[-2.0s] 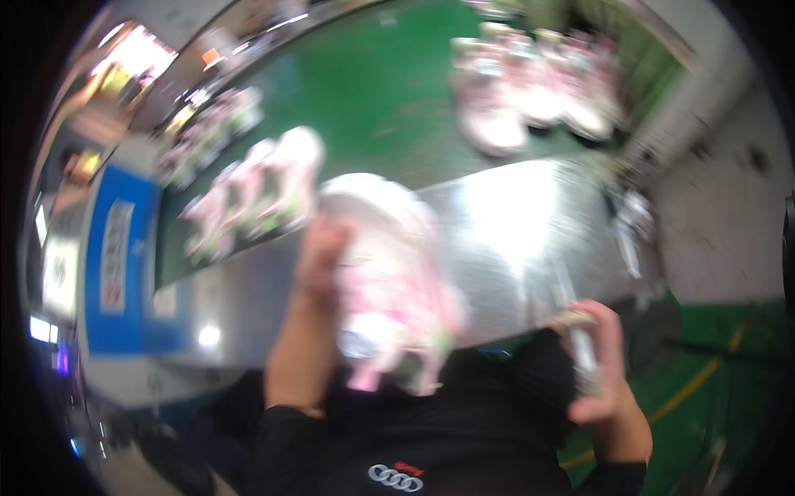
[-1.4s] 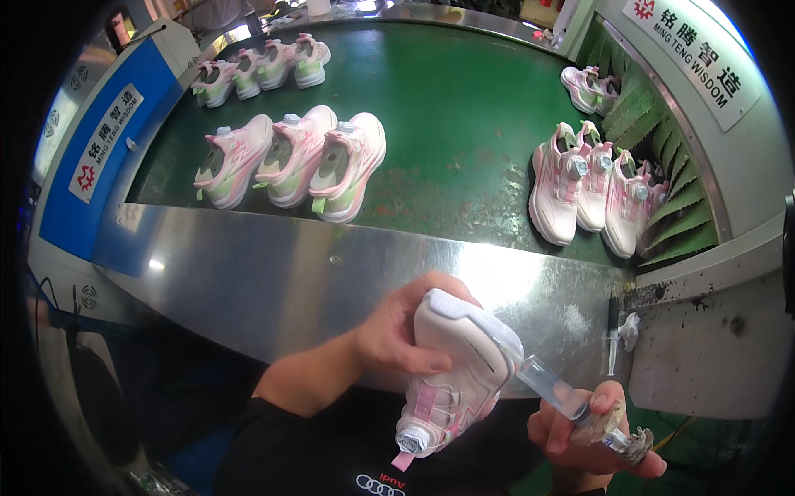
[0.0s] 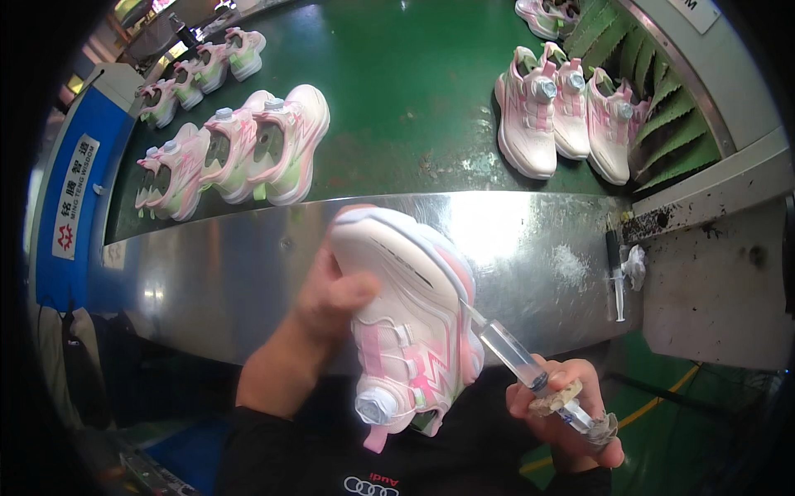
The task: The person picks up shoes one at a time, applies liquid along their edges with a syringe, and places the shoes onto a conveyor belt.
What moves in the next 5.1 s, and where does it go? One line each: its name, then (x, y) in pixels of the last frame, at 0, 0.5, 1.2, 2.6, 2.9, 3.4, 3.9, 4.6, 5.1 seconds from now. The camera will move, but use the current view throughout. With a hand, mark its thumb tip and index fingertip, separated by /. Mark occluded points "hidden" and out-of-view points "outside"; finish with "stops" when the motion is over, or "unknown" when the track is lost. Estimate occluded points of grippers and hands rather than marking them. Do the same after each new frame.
clear syringe with taped plunger: (534, 376) (514, 401) (510, 423) (471, 410) (472, 420) (517, 467) (558, 477) (530, 461) (516, 455)
pink and white sneaker: (407, 322) (400, 303) (399, 299) (382, 356) (393, 356) (404, 355) (435, 349) (443, 330) (446, 323)
left hand: (371, 287)/(393, 229) (348, 238)/(397, 214) (356, 212)/(408, 207) (311, 416)/(315, 364) (348, 439)/(357, 376) (410, 434)/(440, 387) (470, 408)/(493, 376) (495, 384)/(510, 360) (499, 382)/(523, 360)
right hand: (622, 460)/(557, 377) (585, 479)/(528, 401) outside/(522, 430) (492, 495)/(473, 415) outside/(471, 428) outside/(516, 467) outside/(562, 487) outside/(515, 480) outside/(498, 467)

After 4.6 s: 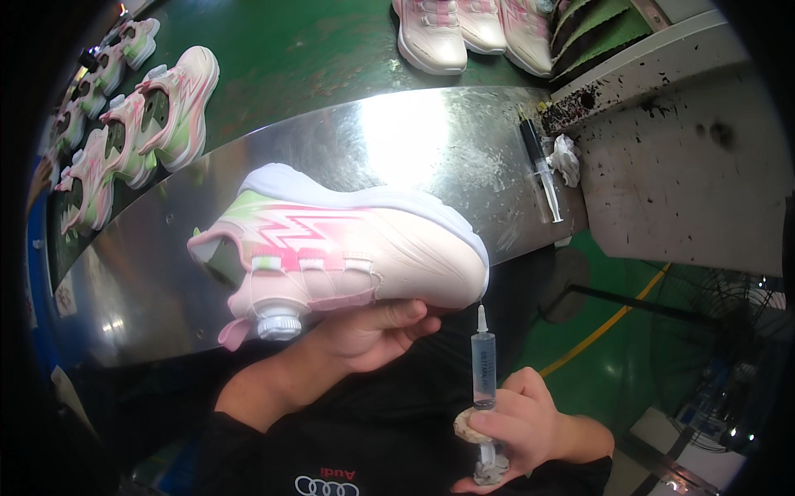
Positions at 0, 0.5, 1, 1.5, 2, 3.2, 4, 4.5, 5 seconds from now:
clear syringe with taped plunger: (484, 394) (468, 388) (456, 379) (468, 266) (448, 212) (443, 216) (497, 244) (476, 289) (382, 390)
pink and white sneaker: (342, 254) (343, 245) (343, 232) (246, 286) (382, 29) stops
pink and white sneaker: (180, 109) (180, 109) (180, 109) (180, 109) (180, 109) (188, 204) (259, 213) (254, 260) (215, 319)
left hand: (416, 307)/(430, 276) (416, 302)/(444, 272) (399, 290)/(429, 272) (250, 352)/(277, 344) (307, 103)/(328, 104) (171, 272)/(129, 214) (218, 127)/(225, 121) (191, 229)/(215, 152) (227, 328)/(209, 218)
right hand: (462, 491)/(468, 422) (438, 449)/(448, 406) (437, 445)/(443, 400) (429, 342)/(465, 278) (407, 263)/(447, 189) (403, 275)/(441, 200) (488, 319)/(507, 212) (555, 418)/(491, 256) (656, 477)/(395, 417)

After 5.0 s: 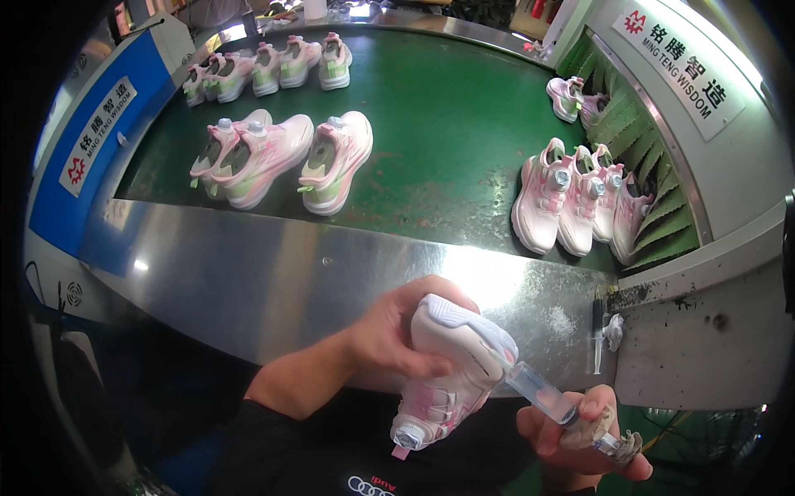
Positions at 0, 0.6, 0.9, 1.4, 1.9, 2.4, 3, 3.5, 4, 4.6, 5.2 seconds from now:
clear syringe with taped plunger: (565, 413) (557, 408) (555, 404) (531, 394) (514, 415) (508, 434) (502, 428) (486, 413) (471, 425) (483, 457) (545, 491)
pink and white sneaker: (453, 370) (453, 368) (448, 357) (429, 333) (416, 324) (409, 320) (381, 328) (347, 332) (353, 364) (386, 371) (426, 372)
left hand: (443, 377)/(466, 308) (447, 382)/(471, 312) (436, 352)/(454, 290) (422, 292)/(436, 249) (408, 255)/(437, 244) (405, 231)/(443, 241) (375, 233)/(401, 239) (299, 288)/(308, 284) (293, 391)/(296, 362) (373, 455)/(390, 403) (456, 442)/(480, 421)
right hand: (655, 450)/(585, 412) (649, 449)/(579, 407) (635, 464)/(574, 402) (601, 460)/(546, 391) (579, 479)/(521, 415) (566, 493)/(518, 437) (549, 493)/(507, 429) (513, 490)/(486, 413) outside/(470, 428) outside/(485, 456) outside

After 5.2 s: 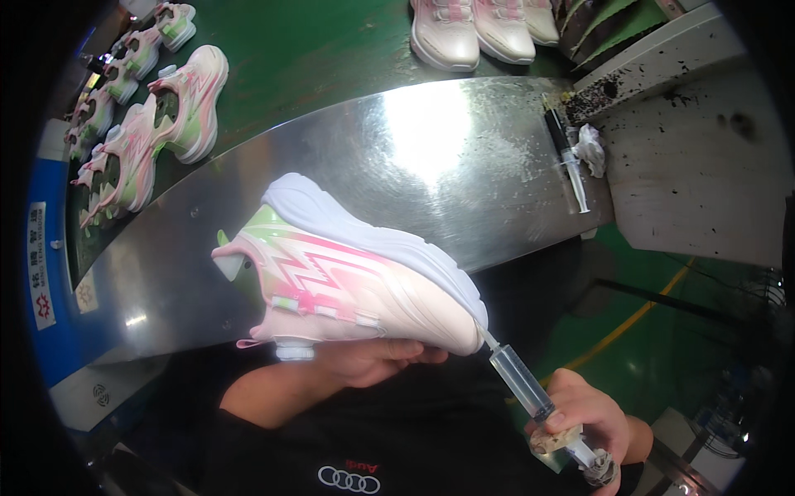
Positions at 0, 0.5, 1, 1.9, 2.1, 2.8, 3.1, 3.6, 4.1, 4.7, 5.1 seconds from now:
clear syringe with taped plunger: (543, 409) (535, 405) (494, 391) (485, 383) (487, 379) (523, 272) (500, 270) (509, 225) (489, 216) (492, 256) (499, 273)
pink and white sneaker: (348, 275) (362, 264) (359, 245) (360, 244) (360, 241) (291, 277) (384, 8) stops
pink and white sneaker: (190, 103) (190, 103) (190, 103) (190, 103) (190, 103) (190, 103) (190, 103) (194, 100) (186, 168) (233, 223) (266, 247)
left hand: (412, 354)/(437, 316) (435, 318)/(461, 283) (438, 301)/(474, 279) (435, 299)/(472, 279) (438, 297)/(475, 278) (289, 381)/(306, 296) (344, 119)/(353, 111) (183, 150)/(154, 129) (157, 168)/(138, 150) (180, 212)/(175, 168) (183, 210)/(220, 126)
right hand: outside/(543, 428) outside/(531, 427) (458, 458)/(473, 412) (450, 432)/(464, 403) (450, 432)/(472, 396) (481, 358)/(518, 277) (474, 342)/(498, 264) (493, 300)/(505, 228) (473, 285)/(484, 213) (468, 317)/(483, 225) (469, 343)/(490, 235)

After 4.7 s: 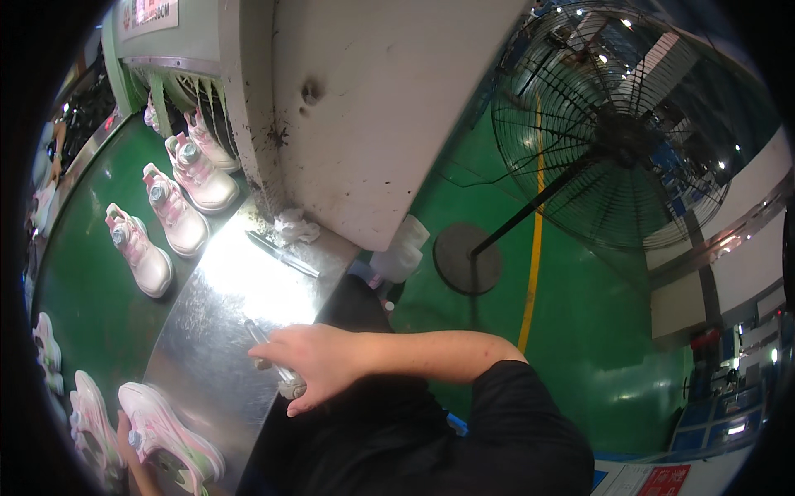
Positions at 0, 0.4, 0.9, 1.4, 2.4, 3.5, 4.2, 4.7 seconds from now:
clear syringe with taped plunger: (276, 362) (279, 372) (218, 405) (184, 426) (270, 367) (192, 461) (179, 465) (197, 451)
pink and white sneaker: (168, 436) (170, 435) (201, 441) (199, 445) (188, 426) (191, 467) (187, 474) (188, 467)
left hand: (137, 445)/(118, 421) (124, 435)/(113, 390) (156, 441)/(138, 397) (164, 451)/(146, 402) (127, 415)/(146, 386) (184, 478)/(144, 430) (192, 485)/(145, 438) (175, 478)/(140, 427)
right hand: (298, 408)/(255, 350) (302, 425)/(256, 355) (306, 437)/(207, 379) (257, 470)/(172, 407) (278, 415)/(253, 346) (223, 486)/(174, 465) outside/(160, 458) (253, 482)/(180, 450)

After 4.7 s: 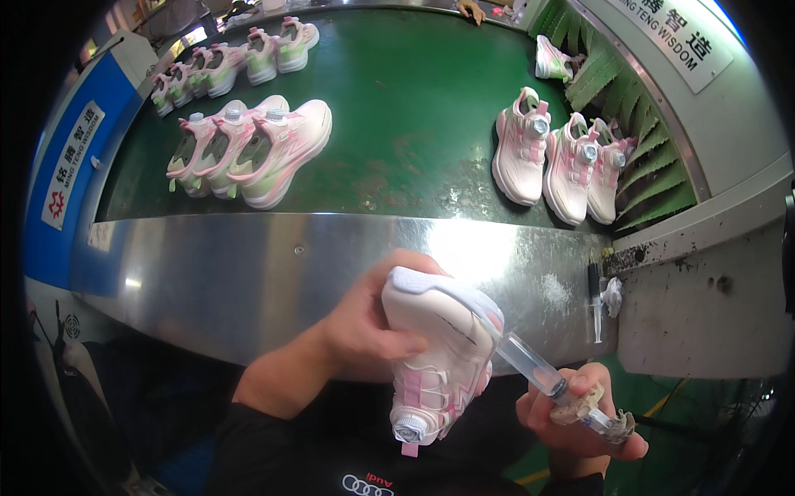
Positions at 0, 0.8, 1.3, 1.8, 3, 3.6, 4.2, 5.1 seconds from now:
clear syringe with taped plunger: (559, 389) (528, 388) (518, 414) (518, 426) (490, 403) (476, 418) (495, 455) (556, 476)
pink and white sneaker: (439, 353) (428, 323) (421, 314) (425, 315) (343, 328) (359, 367) (385, 359) (447, 355)
left hand: (419, 350)/(437, 273) (401, 276)/(430, 241) (391, 252)/(425, 234) (381, 235)/(430, 233) (271, 307)/(284, 281) (314, 411)/(318, 367) (384, 445)/(407, 394) (484, 412)/(499, 387)
right hand: (651, 447)/(577, 386) (604, 455)/(534, 384) (583, 478)/(530, 417) (577, 484)/(529, 427) (518, 481)/(490, 404) outside/(476, 420) outside/(494, 457) outside/(559, 485)

